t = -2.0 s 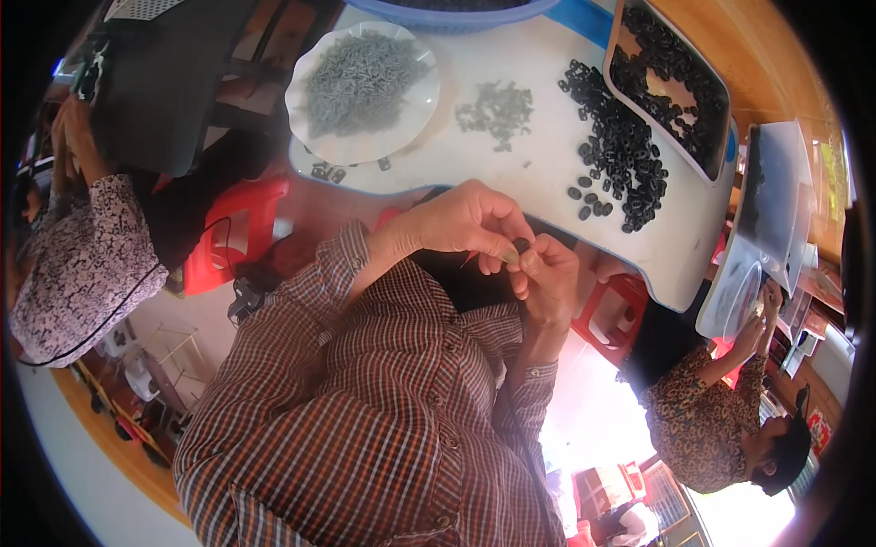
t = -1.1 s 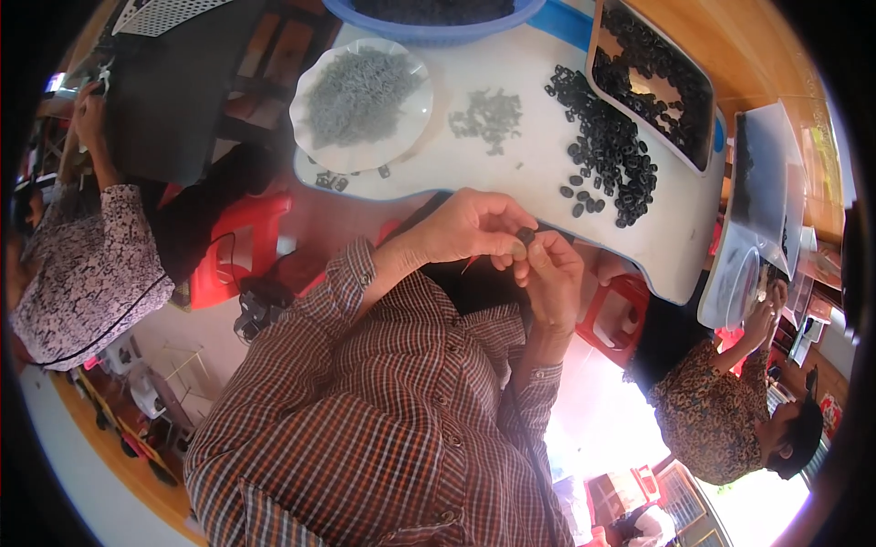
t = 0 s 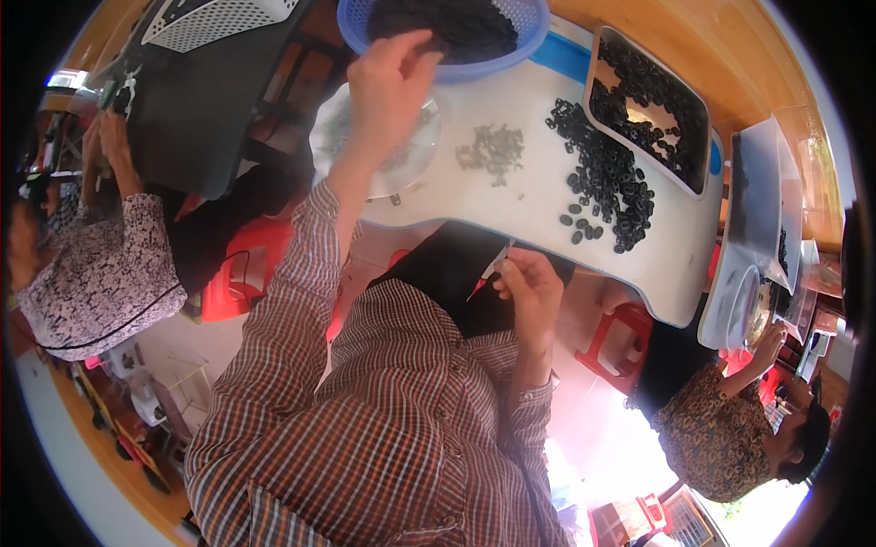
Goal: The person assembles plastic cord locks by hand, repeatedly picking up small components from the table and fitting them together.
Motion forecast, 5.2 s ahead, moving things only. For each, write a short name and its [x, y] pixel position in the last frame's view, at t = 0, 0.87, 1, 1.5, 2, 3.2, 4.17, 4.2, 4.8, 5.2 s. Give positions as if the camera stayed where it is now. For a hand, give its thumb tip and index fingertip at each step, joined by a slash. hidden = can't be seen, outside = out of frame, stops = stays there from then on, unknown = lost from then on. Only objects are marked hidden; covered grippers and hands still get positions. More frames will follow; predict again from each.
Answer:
black cord lock housing: hidden hidden hidden hidden hidden hidden hidden hidden [558, 224] [529, 228]
small gray plastic insert: hidden hidden hidden [506, 211] [516, 240] hidden hidden hidden hidden [526, 225]
left hand: [435, 63]/[428, 40] [482, 190]/[488, 182] [481, 190]/[487, 181] [503, 213]/[504, 216] [512, 240]/[515, 242] [521, 225]/[522, 231] [513, 210]/[523, 216] [512, 210]/[523, 216] [515, 217]/[523, 217] [518, 223]/[525, 224]
right hand: [507, 263]/[509, 252] [503, 262]/[504, 252] [502, 260]/[503, 251] [518, 241]/[518, 231] [526, 244]/[524, 241] [591, 206]/[593, 199] [586, 209]/[591, 204] [586, 209]/[591, 204] [562, 225]/[563, 220] [537, 228]/[523, 233]

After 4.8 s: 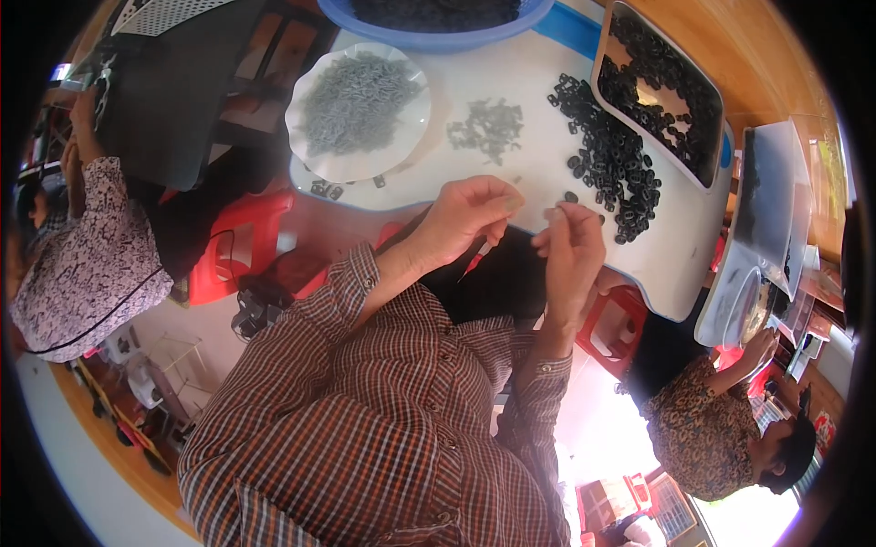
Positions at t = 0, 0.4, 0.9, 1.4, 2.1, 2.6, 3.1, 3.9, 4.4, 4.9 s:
black cord lock housing: [557, 209] [525, 215] hidden hidden hidden [522, 223] [521, 223] [511, 220] stops
left hand: [510, 201]/[519, 201] [513, 208]/[521, 209] [515, 209]/[517, 213] [511, 200]/[509, 215] [501, 200]/[505, 202] [500, 203]/[510, 200] [501, 199]/[511, 208] [503, 205]/[510, 211] [465, 165]/[471, 156] [486, 170]/[484, 164]
right hand: [561, 211]/[562, 205] [534, 215]/[519, 219] [525, 220]/[517, 225] [514, 222]/[511, 224] [520, 221]/[515, 212] [532, 227]/[536, 206] [532, 227]/[535, 213] [515, 226]/[522, 213] [516, 224]/[519, 218] [514, 225]/[517, 218]

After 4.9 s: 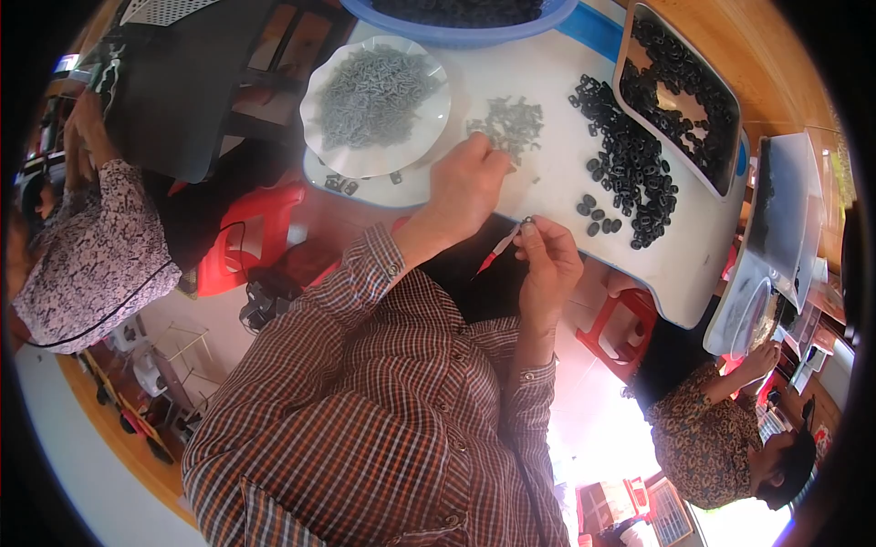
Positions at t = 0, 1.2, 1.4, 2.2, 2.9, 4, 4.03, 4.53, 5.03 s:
small gray plastic insert: [511, 164] [536, 219] [536, 220] [539, 218] [534, 222] hidden hidden hidden hidden
left hand: [504, 169]/[502, 163] [527, 215]/[534, 211] [528, 214]/[534, 213] [530, 212]/[533, 218] stops
right hand: [531, 226]/[534, 219] [550, 234]/[557, 222] [551, 233]/[558, 222] [548, 231]/[556, 221] [539, 236]/[544, 227] [545, 232]/[539, 232] [544, 232]/[539, 233] [539, 232]/[537, 236] [546, 230]/[538, 232]

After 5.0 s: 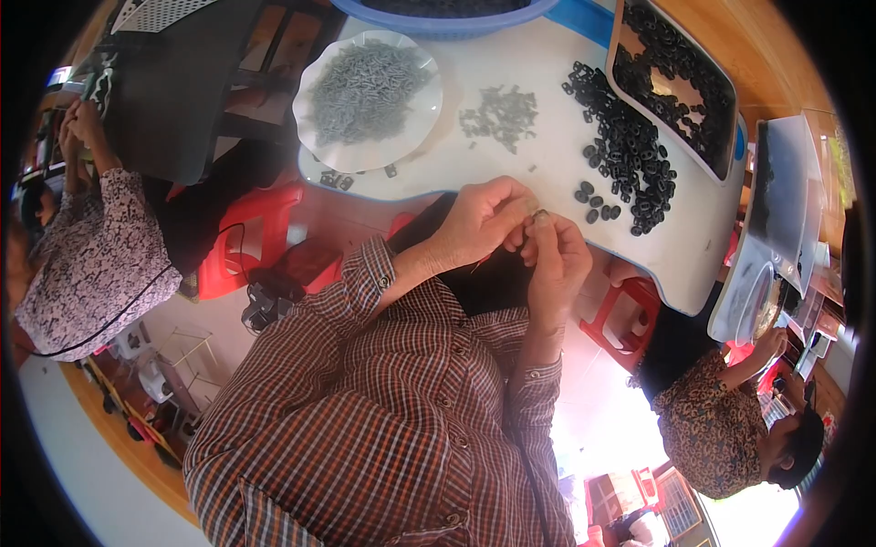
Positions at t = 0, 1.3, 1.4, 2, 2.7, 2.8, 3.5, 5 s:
black cord lock housing: [541, 213] [564, 232] [565, 234] [576, 240] [567, 237] [566, 237] [565, 235] [548, 235]
black oval cord lock cap: [582, 197] [582, 197] [582, 197] [571, 202] [554, 210] [554, 211] [544, 211] [542, 225]
left hand: [533, 203]/[532, 210] [551, 210]/[552, 209] [555, 207]/[557, 204] [572, 203]/[573, 191] [542, 213]/[560, 196] [541, 214]/[560, 197] [531, 211]/[553, 194] [535, 233]/[552, 211]
right hand: [544, 219]/[536, 221] [564, 237]/[556, 238] [567, 239]/[559, 240] [577, 243]/[569, 246] [574, 241]/[565, 240] [573, 241]/[565, 240] [570, 240]/[562, 239] [554, 239]/[548, 241]

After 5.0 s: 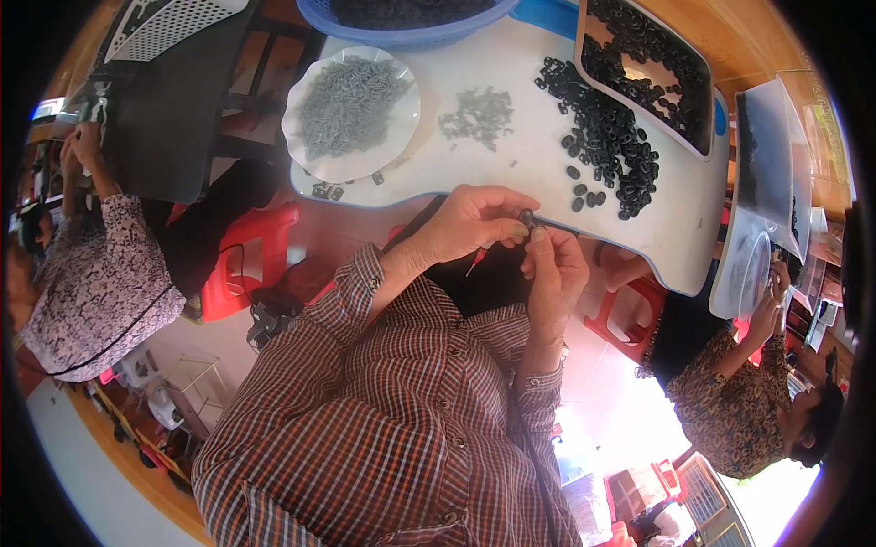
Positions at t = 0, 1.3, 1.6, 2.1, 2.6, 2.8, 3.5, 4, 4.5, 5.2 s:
black cord lock housing: [535, 228] [531, 229] [531, 230] [526, 236] [525, 234] [522, 237] [518, 238] stops
black oval cord lock cap: [527, 219] [527, 224] [527, 226] [523, 234] [522, 230] [521, 234] stops
left hand: [522, 227]/[537, 205] [523, 234]/[534, 214] [522, 236]/[533, 217] [519, 242]/[529, 226] [513, 237]/[524, 221] [511, 242]/[524, 224] [508, 245]/[522, 229] [504, 252]/[517, 240] [514, 249]/[526, 231] [512, 248]/[525, 230]
right hand: [541, 232]/[536, 234] [538, 233]/[531, 237] [538, 234]/[530, 238] [535, 236]/[531, 243] [536, 235]/[525, 238] [535, 239]/[525, 241] [529, 242]/[522, 243] [522, 245]/[518, 250] [530, 242]/[522, 245] [528, 240]/[522, 246]

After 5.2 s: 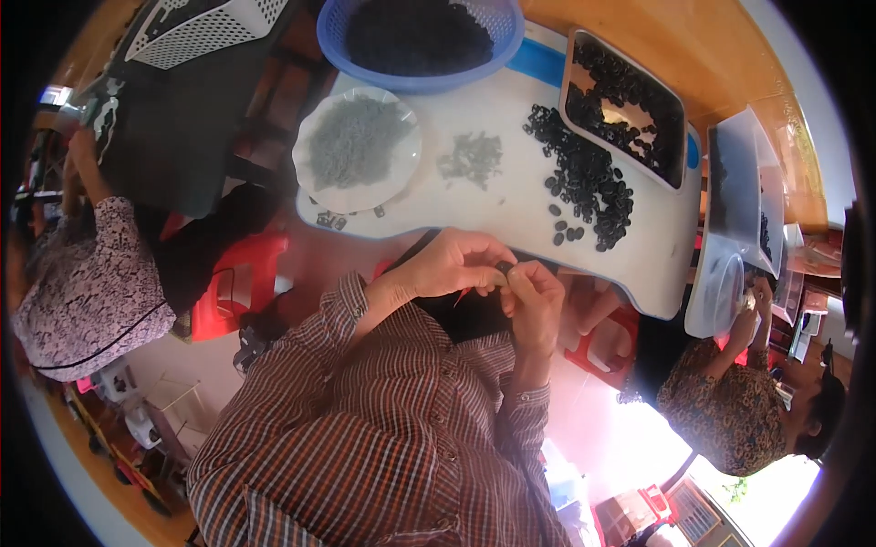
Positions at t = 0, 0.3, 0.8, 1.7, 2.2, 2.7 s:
black cord lock housing: [505, 268] [516, 261] [513, 280] [514, 272] [503, 268] [435, 110]
black oval cord lock cap: [505, 267] [516, 261] [513, 279] [513, 270] [502, 266] [435, 110]
left hand: [502, 276]/[514, 261] [512, 273]/[523, 253] [509, 288]/[519, 270] [509, 285]/[521, 258] [502, 281]/[509, 263] [447, 125]/[447, 105]
right hand: [516, 270]/[511, 276] [533, 265]/[519, 270] [531, 277]/[521, 287] [528, 269]/[513, 276] [518, 269]/[508, 277] [494, 274]/[487, 277]

